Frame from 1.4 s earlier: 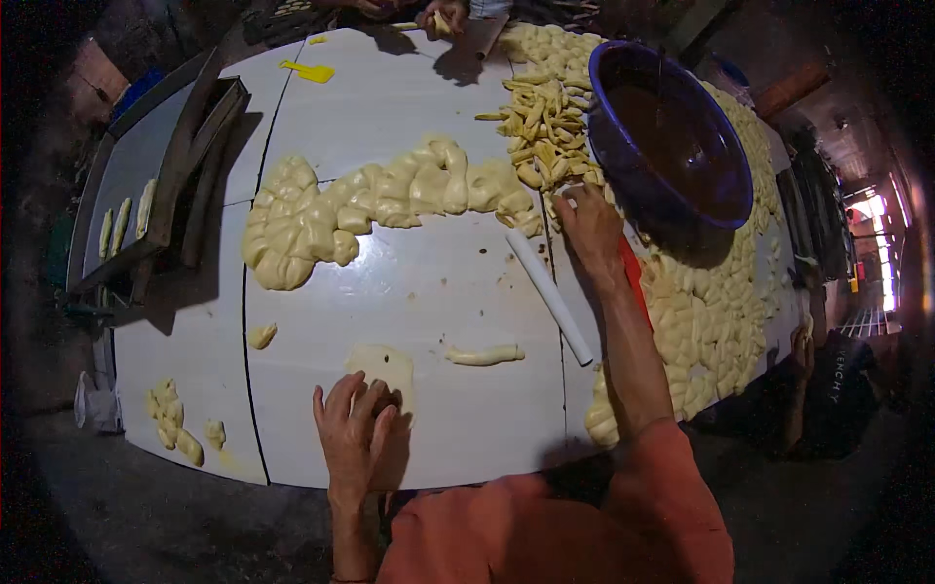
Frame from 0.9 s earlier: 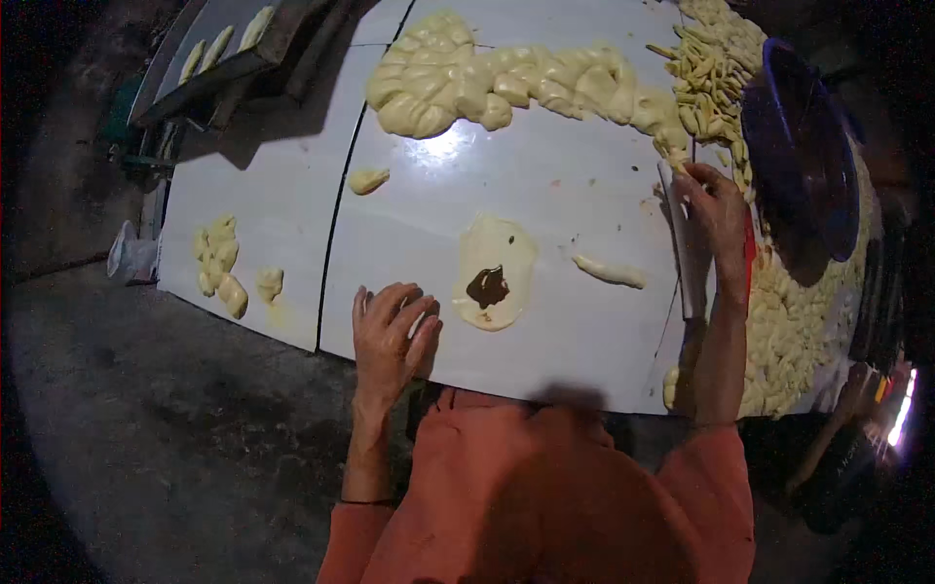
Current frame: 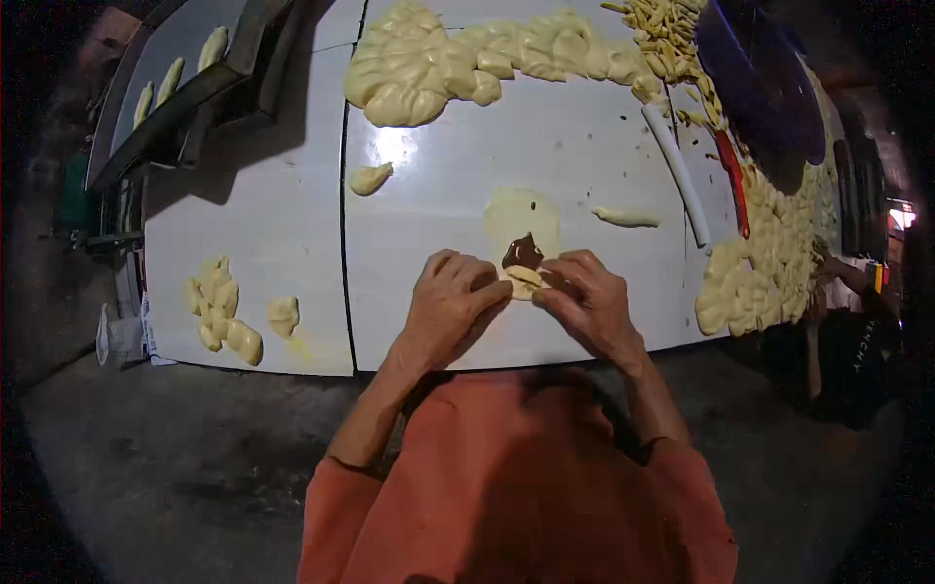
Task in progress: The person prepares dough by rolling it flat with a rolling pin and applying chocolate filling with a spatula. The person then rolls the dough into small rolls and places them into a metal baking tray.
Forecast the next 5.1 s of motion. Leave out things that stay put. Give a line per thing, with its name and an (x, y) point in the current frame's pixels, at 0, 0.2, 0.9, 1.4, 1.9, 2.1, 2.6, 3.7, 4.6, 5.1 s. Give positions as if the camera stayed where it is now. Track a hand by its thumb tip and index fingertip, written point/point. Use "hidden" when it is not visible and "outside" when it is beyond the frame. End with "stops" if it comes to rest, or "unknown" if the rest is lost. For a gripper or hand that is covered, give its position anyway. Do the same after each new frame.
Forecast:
chocolate-filled dough sheet: (522, 242) (524, 244) (521, 231) (526, 232) (528, 228) (526, 229) (523, 224) (523, 202) (606, 185) (628, 206)
left hand: (501, 303)/(504, 291) (503, 301)/(510, 287) (507, 271)/(512, 244) (510, 268)/(507, 251) (510, 256)/(503, 242) (507, 260)/(503, 243) (498, 258)/(502, 238) (499, 218)/(506, 194) (578, 198)/(576, 184) (598, 217)/(601, 208)
right hand: (540, 291)/(542, 274) (541, 303)/(546, 290) (538, 266)/(533, 242) (535, 259)/(541, 245) (547, 246)/(558, 239) (546, 254)/(550, 236) (547, 263)/(547, 233) (544, 224)/(539, 192) (634, 197)/(622, 179) (643, 230)/(638, 204)

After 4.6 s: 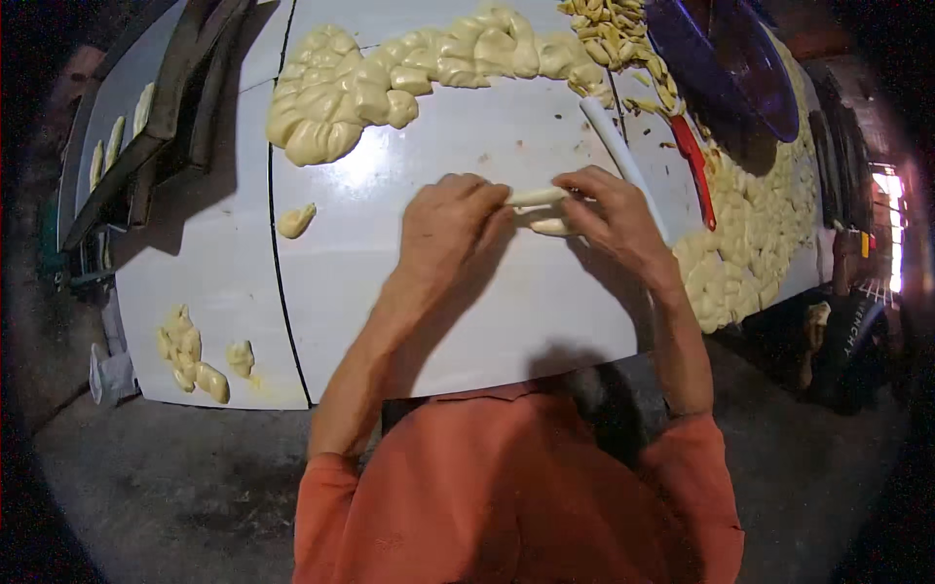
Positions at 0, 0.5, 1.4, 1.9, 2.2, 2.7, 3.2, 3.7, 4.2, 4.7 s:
chocolate-filled dough sheet: (535, 197) (571, 212) (70, 217) (81, 187) (88, 188) (80, 197) stops
thin dough roll: (555, 226) (574, 226) (82, 215) (87, 182) (93, 183) (84, 195) stops
left hand: (505, 214)/(502, 200) (536, 228)/(539, 218) (109, 219)/(103, 204) (97, 195)/(93, 197) (106, 190)/(100, 194) (104, 150)/(110, 150) (114, 132)/(119, 128) (75, 313)/(71, 294) (194, 414)/(183, 398) (225, 368)/(211, 335)
right hand: (570, 204)/(558, 185) (590, 235)/(582, 207) (131, 144)/(119, 138) (107, 142)/(104, 147) (102, 163)/(108, 146) (134, 115)/(145, 104) (124, 120)/(130, 106) (210, 325)/(197, 309) (351, 386)/(327, 350) (403, 334)/(415, 260)

